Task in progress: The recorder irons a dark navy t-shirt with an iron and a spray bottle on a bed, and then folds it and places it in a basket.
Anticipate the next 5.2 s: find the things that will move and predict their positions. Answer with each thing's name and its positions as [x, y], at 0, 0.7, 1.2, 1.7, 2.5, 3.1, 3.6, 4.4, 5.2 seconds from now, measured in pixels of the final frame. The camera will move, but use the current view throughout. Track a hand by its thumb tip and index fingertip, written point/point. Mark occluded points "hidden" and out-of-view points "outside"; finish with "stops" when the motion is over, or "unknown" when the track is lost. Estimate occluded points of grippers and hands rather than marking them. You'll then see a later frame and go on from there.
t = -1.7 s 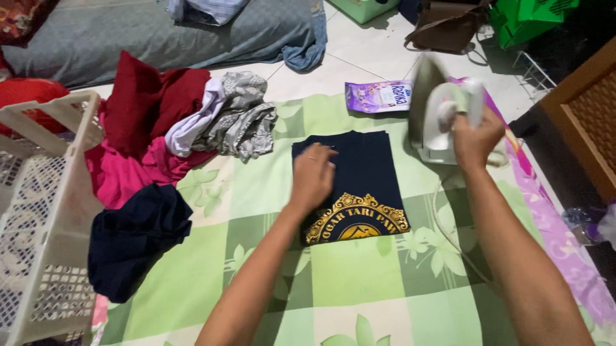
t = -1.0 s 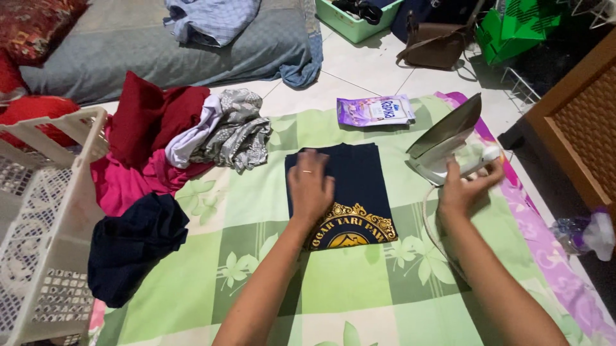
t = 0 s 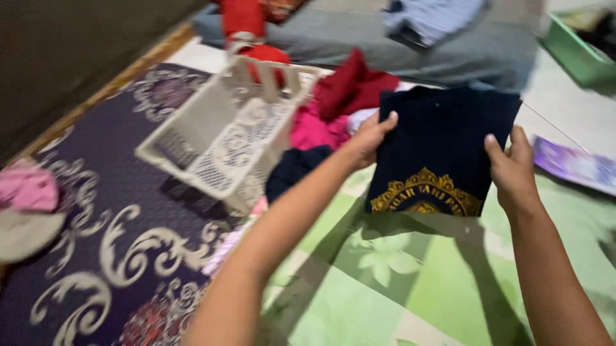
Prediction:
navy t-shirt with gold print: [441, 154] [179, 94] [236, 145] [242, 153] [230, 152] [224, 151] [232, 155] [208, 156] [208, 156]
navy t-shirt with gold print: [294, 171] [294, 171] [294, 171] [294, 171] [294, 171] [294, 171] [294, 171] [342, 179] [554, 201]
left hand: [396, 111]/[404, 107] [154, 112]/[160, 103] [210, 156]/[212, 154] [214, 156]/[217, 156] [213, 158]/[218, 153] [207, 166]/[219, 158] [220, 148]/[219, 154] [354, 155]/[360, 149] [450, 209]/[455, 198]
right hand: [486, 137]/[491, 124] [208, 58]/[208, 43] [249, 123]/[254, 115] [268, 151]/[291, 145] [260, 185]/[250, 179] [223, 172]/[225, 149] [239, 131]/[243, 119] [373, 165]/[373, 157] outside

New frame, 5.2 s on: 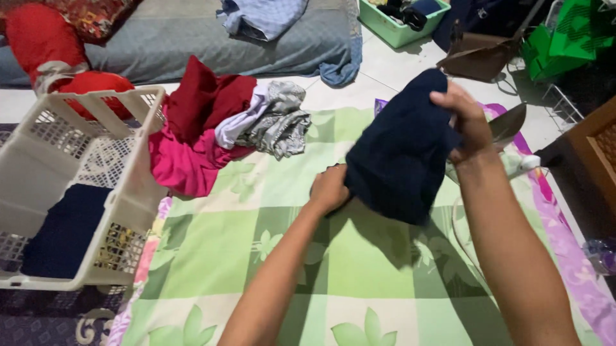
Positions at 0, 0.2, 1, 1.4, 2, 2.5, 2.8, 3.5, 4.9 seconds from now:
navy t-shirt with gold print: [402, 154] [400, 117] [348, 143] [395, 136] [352, 176] [345, 183] [348, 198] [341, 180] [415, 217]
left hand: [345, 184]/[346, 173] [299, 131]/[306, 118] [338, 176]/[347, 166] [332, 99]/[338, 82] [323, 176]/[323, 176] [379, 202]/[388, 197] [392, 186]/[400, 179] [318, 199]/[329, 191] [290, 202]/[311, 198]
right hand: [435, 97]/[426, 89] [464, 84]/[466, 62] [398, 213]/[398, 194] [460, 143]/[450, 133] [354, 227]/[355, 210] [362, 230]/[372, 234] [402, 239]/[405, 223] [360, 271]/[357, 253] [368, 258]/[360, 234]

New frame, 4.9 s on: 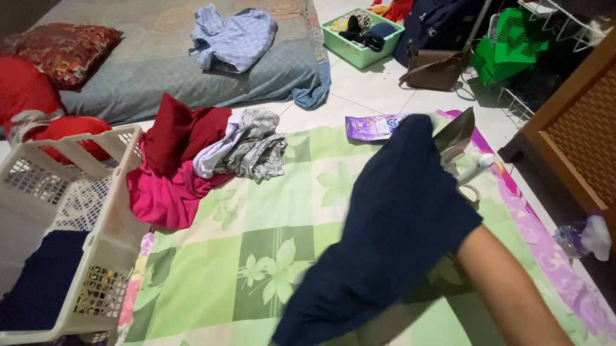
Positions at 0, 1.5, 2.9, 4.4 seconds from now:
navy t-shirt with gold print: [390, 226] [329, 237] [321, 233] [294, 98]
left hand: [264, 226]/[285, 219] [235, 220]/[210, 207] [241, 192]/[236, 187] [185, 169]/[160, 171]
right hand: [351, 273]/[342, 249] [393, 208]/[406, 189] [352, 146]/[355, 148] unknown

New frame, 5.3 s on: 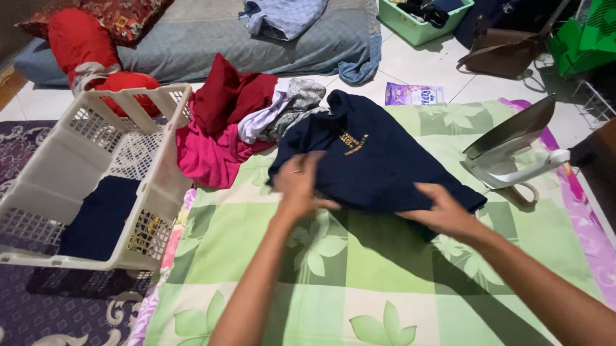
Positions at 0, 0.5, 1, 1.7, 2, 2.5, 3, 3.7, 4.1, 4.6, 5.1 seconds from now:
navy t-shirt with gold print: [371, 159] [379, 150] [351, 21] [378, 167] [374, 164] [360, 161] [366, 165] [369, 225] [364, 226] [361, 224] [350, 221]
left hand: [334, 207]/[321, 154] [245, 139]/[239, 141] [192, 30]/[192, 24] [274, 230]/[272, 195] [268, 226]/[272, 201] [243, 230]/[251, 223] [275, 220]/[258, 212] [279, 227]/[263, 228] [274, 204]/[269, 197] [268, 209]/[260, 193] [252, 244]/[229, 252]
right hand: [399, 213]/[394, 200] [481, 150]/[483, 148] unknown

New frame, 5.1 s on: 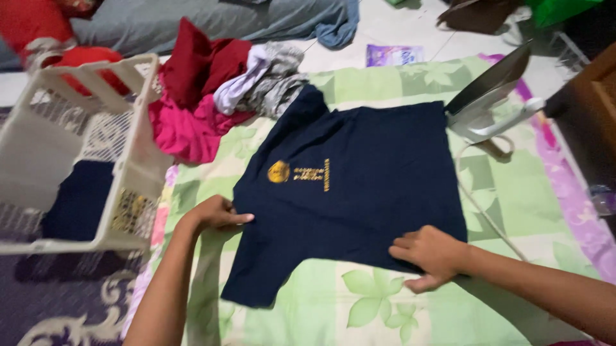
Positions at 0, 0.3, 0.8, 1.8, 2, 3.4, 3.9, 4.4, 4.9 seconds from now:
navy t-shirt with gold print: [346, 187] [361, 185] [363, 212] [362, 203] [360, 199] stops
left hand: [250, 217]/[228, 226] [258, 251]/[242, 247] [253, 210]/[247, 208] [258, 149]/[263, 161] [254, 145]/[241, 155] [297, 152]/[271, 128] stops
right hand: [408, 285]/[402, 256] [463, 268]/[458, 255] [403, 215]/[412, 208] [307, 89]/[316, 75] [295, 74]/[304, 55] [288, 103]/[286, 72] [302, 91]/[289, 70] [286, 96]/[287, 61] [287, 121]/[286, 85]

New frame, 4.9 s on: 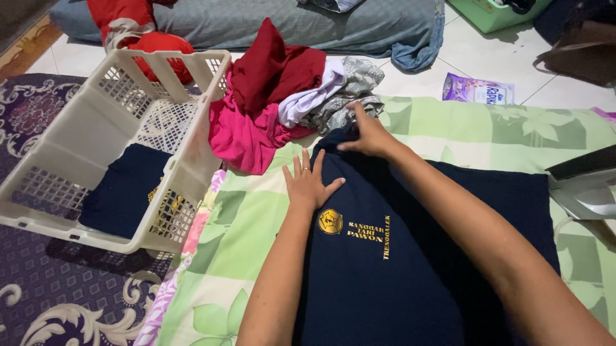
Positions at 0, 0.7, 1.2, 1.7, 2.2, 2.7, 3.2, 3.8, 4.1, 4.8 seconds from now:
white clothes iron: [587, 185] [587, 185] [587, 185] [587, 185] [587, 185] [587, 185] [593, 148] [578, 160] stops
navy t-shirt with gold print: [414, 252] [412, 249] [408, 247] [412, 247] [407, 244] [407, 248] [407, 248] [398, 251] [404, 260] [388, 255]
left hand: [344, 181]/[321, 149] [318, 182]/[314, 176] [328, 175]/[317, 168] [301, 164]/[293, 163] [358, 184]/[344, 146] [414, 193]/[405, 163] [483, 206]/[465, 173] [500, 215]/[490, 183] [521, 235]/[526, 208] [555, 293]/[544, 247]
right hand: [340, 145]/[347, 106] [360, 102]/[361, 83] [370, 105]/[369, 88] [351, 90]/[357, 45] [362, 91]/[361, 72] [590, 220]/outside [615, 164]/outside [507, 203]/[538, 193] [533, 211]/[561, 203] outside

